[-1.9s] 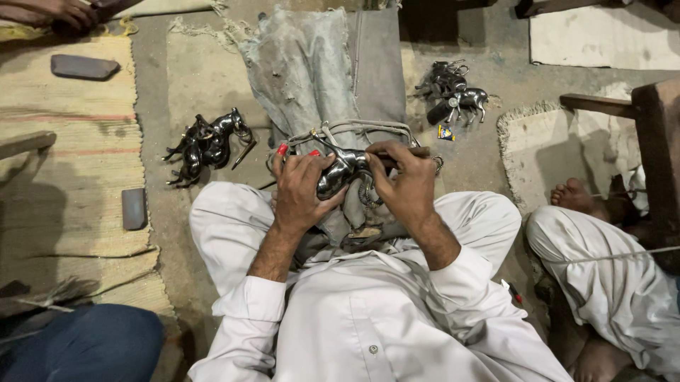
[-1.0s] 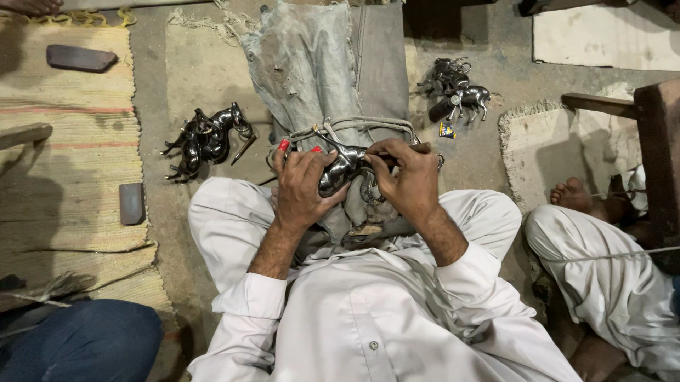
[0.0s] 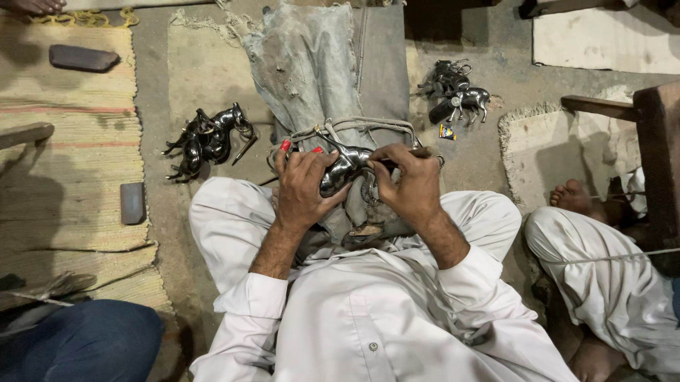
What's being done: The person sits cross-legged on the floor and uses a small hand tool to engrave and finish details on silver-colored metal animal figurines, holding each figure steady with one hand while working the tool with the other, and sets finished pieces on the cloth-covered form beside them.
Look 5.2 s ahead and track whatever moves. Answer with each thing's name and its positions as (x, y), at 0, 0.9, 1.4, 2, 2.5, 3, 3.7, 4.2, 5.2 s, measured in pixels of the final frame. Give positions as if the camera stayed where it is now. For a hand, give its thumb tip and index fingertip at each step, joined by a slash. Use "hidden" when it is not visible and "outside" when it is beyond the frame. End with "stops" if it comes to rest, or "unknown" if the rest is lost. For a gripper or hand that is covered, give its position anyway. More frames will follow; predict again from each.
dark silver metal antelope figurine: (341, 168) (341, 169) (342, 172) (340, 172) (340, 173) (337, 172) (326, 177) stops
small engraving hand tool: (402, 155) (391, 132) (388, 129) (390, 128) (384, 130) (386, 133) (360, 152) (367, 167) (368, 158)
right hand: (372, 161)/(375, 157) (370, 155)/(368, 146) (381, 157)/(374, 151) (384, 156)/(375, 151) (359, 149)/(360, 143) (361, 154)/(358, 146) (334, 164)/(337, 156) (347, 181)/(346, 173) (347, 173)/(346, 167)

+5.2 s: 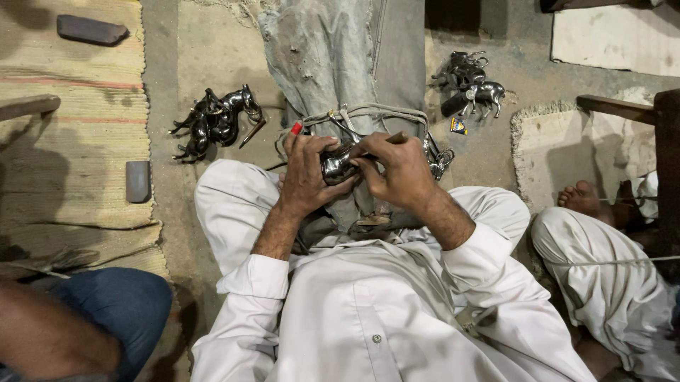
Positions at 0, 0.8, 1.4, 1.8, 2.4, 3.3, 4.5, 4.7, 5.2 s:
dark silver metal antelope figurine: (339, 163) (311, 148) (191, 123) (168, 134) stops
small engraving hand tool: (378, 147) (446, 168) (419, 187) hidden hidden hidden hidden hidden hidden
silver metal antelope figurine with curved horns: (486, 92) (486, 92) (486, 92) (486, 92) (471, 87) (521, 50) (455, 104) (452, 128) (398, 168)
silver metal antelope figurine with curved horns: (462, 69) (462, 69) (462, 69) (462, 69) (462, 69) (486, 10) (370, 112) (354, 83) (344, 48)
left hand: (359, 178)/(335, 136) (329, 164)/(286, 141) (194, 110)/(150, 109) (281, 103)/(267, 94) (347, 139)/(338, 137) (351, 131)/(343, 128) (387, 126)/(366, 137) (363, 76)/(349, 61) (349, 41)/(310, 35)
right hand: (355, 162)/(356, 156) (429, 164)/(432, 162) (398, 183)/(401, 179) (468, 111)/(457, 110) (450, 69)/(470, 84) (521, 22)/(520, 27) (476, 110)/(452, 116) (469, 133)/(454, 133) (413, 178)/(410, 161)

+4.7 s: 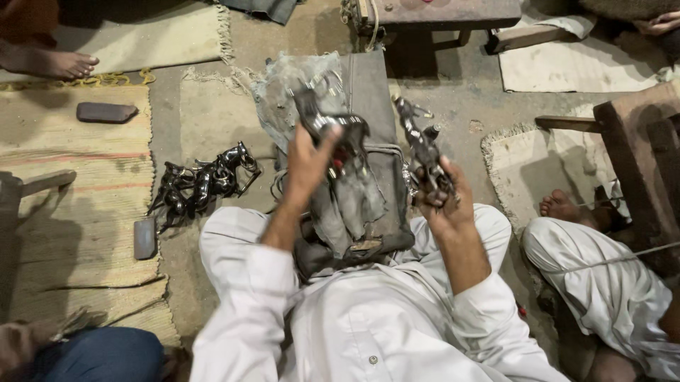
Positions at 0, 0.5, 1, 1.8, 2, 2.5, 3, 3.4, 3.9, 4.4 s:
small engraving hand tool: hidden hidden hidden (417, 194) (418, 192) (403, 185) (395, 182) (395, 184) (396, 184) (416, 196)
silver metal antelope figurine with curved horns: (426, 155) (385, 196) (357, 195) (324, 187) (329, 188) (332, 190) stops
silver metal antelope figurine with curved horns: (335, 127) (323, 101) stops
left hand: (342, 121)/(329, 111) (327, 95)/(293, 95) (350, 199)/(352, 177) (348, 209)/(342, 171) (340, 207)/(307, 160) (347, 213)/(326, 166) (347, 215)/(326, 167) (347, 214)/(326, 165) (347, 214)/(327, 167) (322, 205)/(325, 168)
right hand: (444, 158)/(431, 160) (401, 204)/(396, 190) (370, 209)/(368, 180) (398, 193)/(401, 185) (392, 194)/(394, 187) (374, 187)/(374, 181) (375, 192)/(374, 185) (375, 193)/(375, 187) (375, 194)/(374, 189) (394, 192)/(395, 188)

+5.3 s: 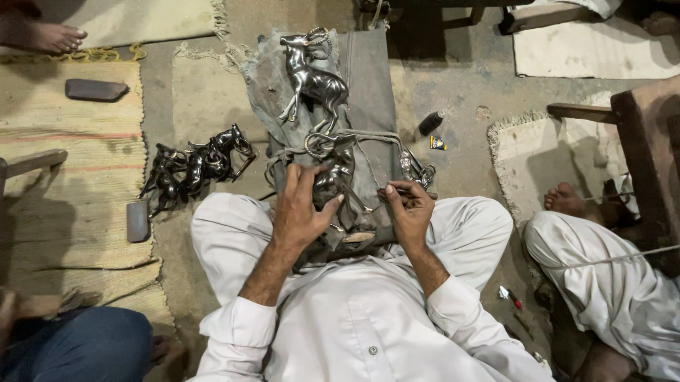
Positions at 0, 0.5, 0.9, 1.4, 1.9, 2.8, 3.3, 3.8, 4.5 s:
small engraving hand tool: (408, 193) (413, 184) (391, 155) (391, 152) (394, 165) (393, 186) (391, 192) (396, 179) (394, 168)
right hand: (389, 184)/(389, 181) (388, 180)/(390, 173) (364, 160)/(364, 155) (365, 157)/(365, 155) (367, 167)/(367, 165) (369, 186)/(370, 184) (367, 192)/(367, 190) (372, 186)/(369, 182) (370, 168)/(368, 164)

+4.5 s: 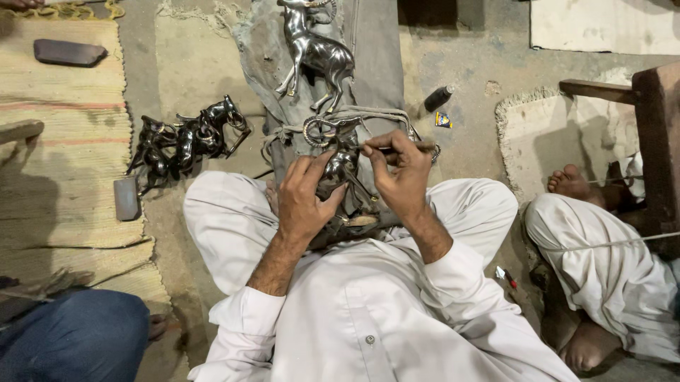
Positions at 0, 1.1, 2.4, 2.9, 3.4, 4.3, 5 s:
small engraving hand tool: (397, 147) (399, 160) (403, 151) (391, 175) (383, 165) stops
left hand: (342, 187)/(331, 151) (342, 184)/(331, 148) (310, 160)/(293, 147) (308, 164)/(295, 143) (308, 166)/(294, 147) (310, 162)/(298, 143) (312, 159)/(301, 140)
right hand: (372, 147)/(369, 142) (370, 165)/(371, 159) (361, 161)/(385, 126) (365, 175)/(365, 166) (358, 166)/(358, 161) (366, 179)/(360, 175) (368, 191)/(362, 184)

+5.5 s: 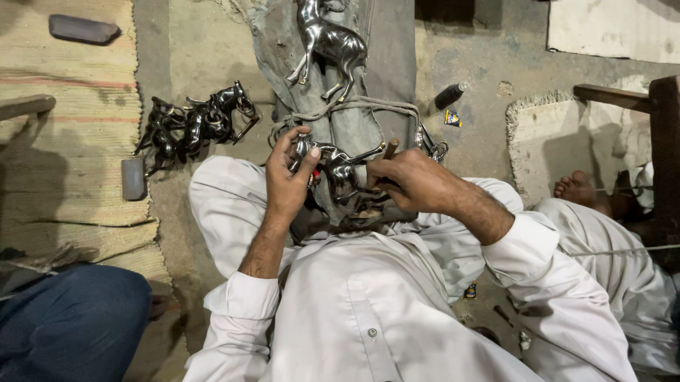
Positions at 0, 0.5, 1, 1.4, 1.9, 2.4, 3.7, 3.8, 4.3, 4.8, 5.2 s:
small engraving hand tool: (385, 161) (388, 160) (389, 154) (390, 164) (388, 168) (382, 162) (398, 173) (402, 173) (454, 186) (608, 236) (500, 199)
left hand: (318, 151)/(308, 130) (315, 151)/(304, 131) (316, 151)/(306, 131) (318, 151)/(307, 131) (318, 151)/(307, 131) (317, 150)/(308, 131) (303, 176)/(291, 160) (307, 180)/(289, 159) (317, 211)/(291, 154) (321, 207)/(299, 156) (316, 205)/(295, 157)
right hand: (383, 188)/(376, 182) (359, 160)/(359, 156) (363, 160)/(360, 156) (368, 170)/(363, 165) (370, 184)/(365, 179) (373, 186)/(367, 182) (373, 177)/(373, 162) (377, 179)/(376, 165) (444, 190)/(435, 168) (588, 220)/(585, 215) (489, 182)/(478, 181)

